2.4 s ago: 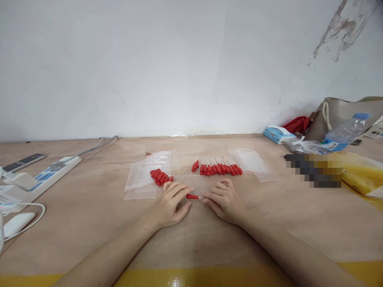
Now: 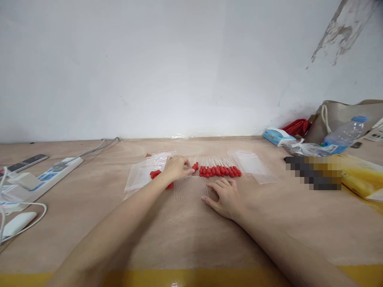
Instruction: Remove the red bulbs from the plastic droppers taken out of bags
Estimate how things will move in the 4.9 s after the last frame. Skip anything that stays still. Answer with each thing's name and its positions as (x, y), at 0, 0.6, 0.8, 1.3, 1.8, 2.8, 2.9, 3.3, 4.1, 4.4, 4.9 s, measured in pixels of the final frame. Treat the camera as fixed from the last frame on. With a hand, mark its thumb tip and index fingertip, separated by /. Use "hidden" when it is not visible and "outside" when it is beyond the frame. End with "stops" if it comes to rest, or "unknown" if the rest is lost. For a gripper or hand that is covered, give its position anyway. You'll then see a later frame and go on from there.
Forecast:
red rubber bulb: (194, 167) (191, 163) (189, 164) (184, 192) (188, 198) (173, 190) (163, 176) (156, 170) hidden hidden hidden
clear dropper tube: hidden (194, 156) (194, 155) (200, 186) (199, 198) (212, 185) (211, 182) (214, 186) hidden hidden hidden
red rubber bulb: hidden hidden hidden (182, 170) (182, 170) (182, 170) (182, 170) (182, 170) (182, 170) (183, 170) (180, 197)
clear dropper tube: hidden hidden hidden (188, 161) (188, 161) (188, 161) (188, 161) (188, 161) (188, 161) (189, 161) (196, 193)
left hand: (194, 170)/(189, 168) (191, 164)/(188, 168) (189, 166)/(185, 168) (180, 196)/(179, 196) (183, 201)/(183, 202) (168, 191)/(174, 186) (159, 181)/(163, 173) (154, 174)/(152, 171) (178, 169)/(174, 169) (184, 168)/(180, 172) (180, 197)/(178, 198)
right hand: (204, 197)/(207, 187) (206, 195)/(208, 187) (206, 195)/(208, 186) (207, 195)/(207, 176) (204, 199)/(199, 194) (217, 189)/(211, 183) (219, 187)/(212, 180) (220, 187)/(215, 187) (206, 195)/(207, 188) (208, 193)/(207, 182) (206, 198)/(204, 181)

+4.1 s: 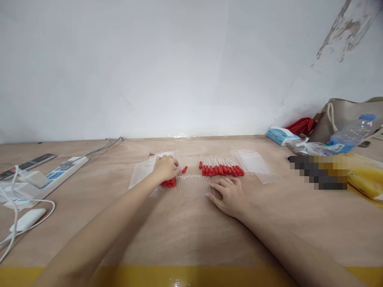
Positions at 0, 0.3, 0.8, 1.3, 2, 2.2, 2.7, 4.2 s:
red rubber bulb: (184, 170) (185, 169) (183, 195) (190, 200) (142, 166) (147, 170) (151, 175) (152, 175)
clear dropper tube: (191, 160) (191, 160) (198, 191) (200, 200) (217, 180) (217, 182) hidden hidden
red rubber bulb: (200, 165) (200, 165) (200, 165) (200, 165) (200, 165) (200, 165) (200, 165) (184, 164)
left hand: (181, 168)/(177, 168) (187, 167)/(182, 171) (182, 195)/(181, 197) (192, 202)/(192, 199) (143, 169)/(144, 163) (149, 172)/(147, 168) (148, 173)/(150, 173) (183, 167)/(181, 168)
right hand: (209, 194)/(210, 187) (210, 192)/(209, 181) (208, 197)/(206, 180) (203, 202)/(202, 200) (224, 184)/(218, 180) (225, 186)/(221, 185) (214, 191)/(212, 187) (219, 186)/(213, 179)

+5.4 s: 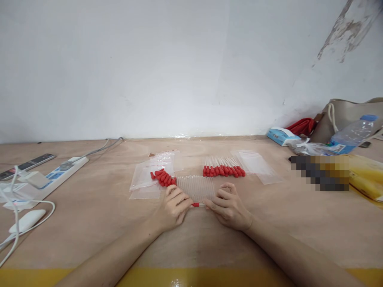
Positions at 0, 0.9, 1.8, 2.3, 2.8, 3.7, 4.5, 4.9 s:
red rubber bulb: (195, 205) (146, 171) (149, 178) hidden hidden hidden hidden hidden
clear dropper tube: (203, 205) (221, 182) hidden hidden hidden hidden hidden hidden
red rubber bulb: hidden hidden (205, 171) (205, 171) (204, 170) (182, 187) (195, 208) (195, 210)
clear dropper tube: hidden hidden hidden hidden hidden (197, 177) (203, 208) (202, 210)
left hand: (190, 204)/(194, 204) (147, 175)/(146, 170) (146, 172)/(144, 173) (206, 170)/(202, 171) (207, 171)/(204, 173) (180, 192)/(184, 187) (194, 210)/(196, 206) (190, 211)/(193, 211)
right hand: (209, 204)/(204, 202) (228, 187)/(224, 185) (221, 188)/(215, 182) (217, 191)/(215, 181) (217, 190)/(216, 182) (219, 187)/(216, 179) (205, 208)/(203, 207) (211, 209)/(204, 207)

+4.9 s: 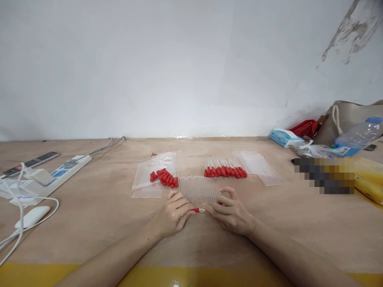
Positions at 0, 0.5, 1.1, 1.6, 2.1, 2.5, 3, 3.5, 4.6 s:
red rubber bulb: (196, 210) (147, 173) (149, 176) hidden hidden hidden hidden hidden hidden
clear dropper tube: (203, 210) (225, 184) (222, 190) hidden hidden hidden hidden hidden hidden
red rubber bulb: hidden hidden hidden (209, 170) (203, 166) (191, 184) (196, 202) (198, 209) (154, 172)
clear dropper tube: hidden hidden hidden hidden (206, 158) (202, 173) (206, 203) (205, 210) (220, 190)
left hand: (191, 210)/(194, 211) (149, 176)/(148, 169) (150, 171)/(150, 171) (209, 171)/(204, 174) (206, 167)/(202, 174) (189, 187)/(187, 188) (191, 205)/(194, 201) (194, 208)/(197, 210) (154, 170)/(153, 170)
right hand: (212, 210)/(206, 207) (232, 190)/(228, 187) (225, 190)/(220, 187) (231, 187)/(225, 184) (229, 188)/(222, 184) (226, 184)/(221, 180) (209, 205)/(204, 200) (209, 210)/(204, 207) (223, 190)/(220, 186)

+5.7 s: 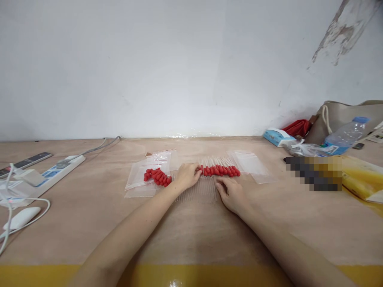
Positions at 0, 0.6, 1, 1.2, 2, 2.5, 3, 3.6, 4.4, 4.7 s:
red rubber bulb: (200, 169) (189, 186) (191, 199) (190, 204) (191, 207) (147, 165) (154, 167) hidden hidden hidden
clear dropper tube: hidden (203, 177) (202, 199) (199, 204) (197, 207) (218, 179) (219, 183) hidden hidden hidden
red rubber bulb: hidden (198, 171) (198, 171) (198, 171) (198, 171) (198, 171) (198, 171) (198, 171) (186, 174) (186, 195)
clear dropper tube: hidden hidden hidden hidden hidden hidden hidden hidden (198, 166) (198, 195)
left hand: (201, 171)/(202, 171) (184, 190)/(186, 186) (189, 206)/(194, 196) (192, 206)/(193, 204) (187, 206)/(188, 211) (146, 170)/(148, 163) (158, 165)/(153, 167) (198, 171)/(191, 173) (182, 176)/(182, 177) (180, 196)/(182, 196)
right hand: (219, 184)/(216, 182) (213, 189)/(213, 173) (203, 200)/(201, 197) (201, 205)/(198, 203) (208, 208)/(196, 208) (226, 185)/(219, 180) (224, 187)/(217, 182) (221, 185)/(216, 184) (217, 185)/(219, 170) (202, 199)/(199, 191)

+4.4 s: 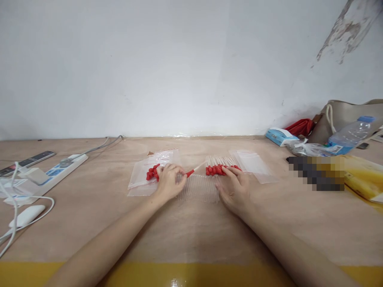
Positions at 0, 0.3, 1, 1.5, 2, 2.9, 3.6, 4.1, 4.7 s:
red rubber bulb: (190, 173) (190, 194) (191, 202) (150, 170) (153, 167) hidden hidden hidden hidden
clear dropper tube: (200, 165) (201, 195) (199, 203) (220, 178) (216, 185) hidden hidden hidden hidden
red rubber bulb: hidden hidden hidden hidden hidden (208, 171) (200, 167) (190, 185) (194, 200)
clear dropper tube: hidden hidden hidden hidden hidden hidden (206, 160) (207, 179) (203, 201)
left hand: (185, 175)/(185, 177) (183, 195)/(185, 195) (189, 201)/(188, 201) (149, 174)/(151, 166) (154, 168)/(151, 167) (193, 168)/(191, 168) (205, 167)/(202, 166) (187, 190)/(188, 186) (195, 203)/(195, 201)
right hand: (220, 184)/(222, 169) (205, 198)/(202, 190) (209, 202)/(203, 201) (225, 183)/(222, 182) (217, 189)/(214, 181) (222, 183)/(220, 179) (222, 183)/(219, 176) (219, 185)/(219, 171) (203, 202)/(200, 199)

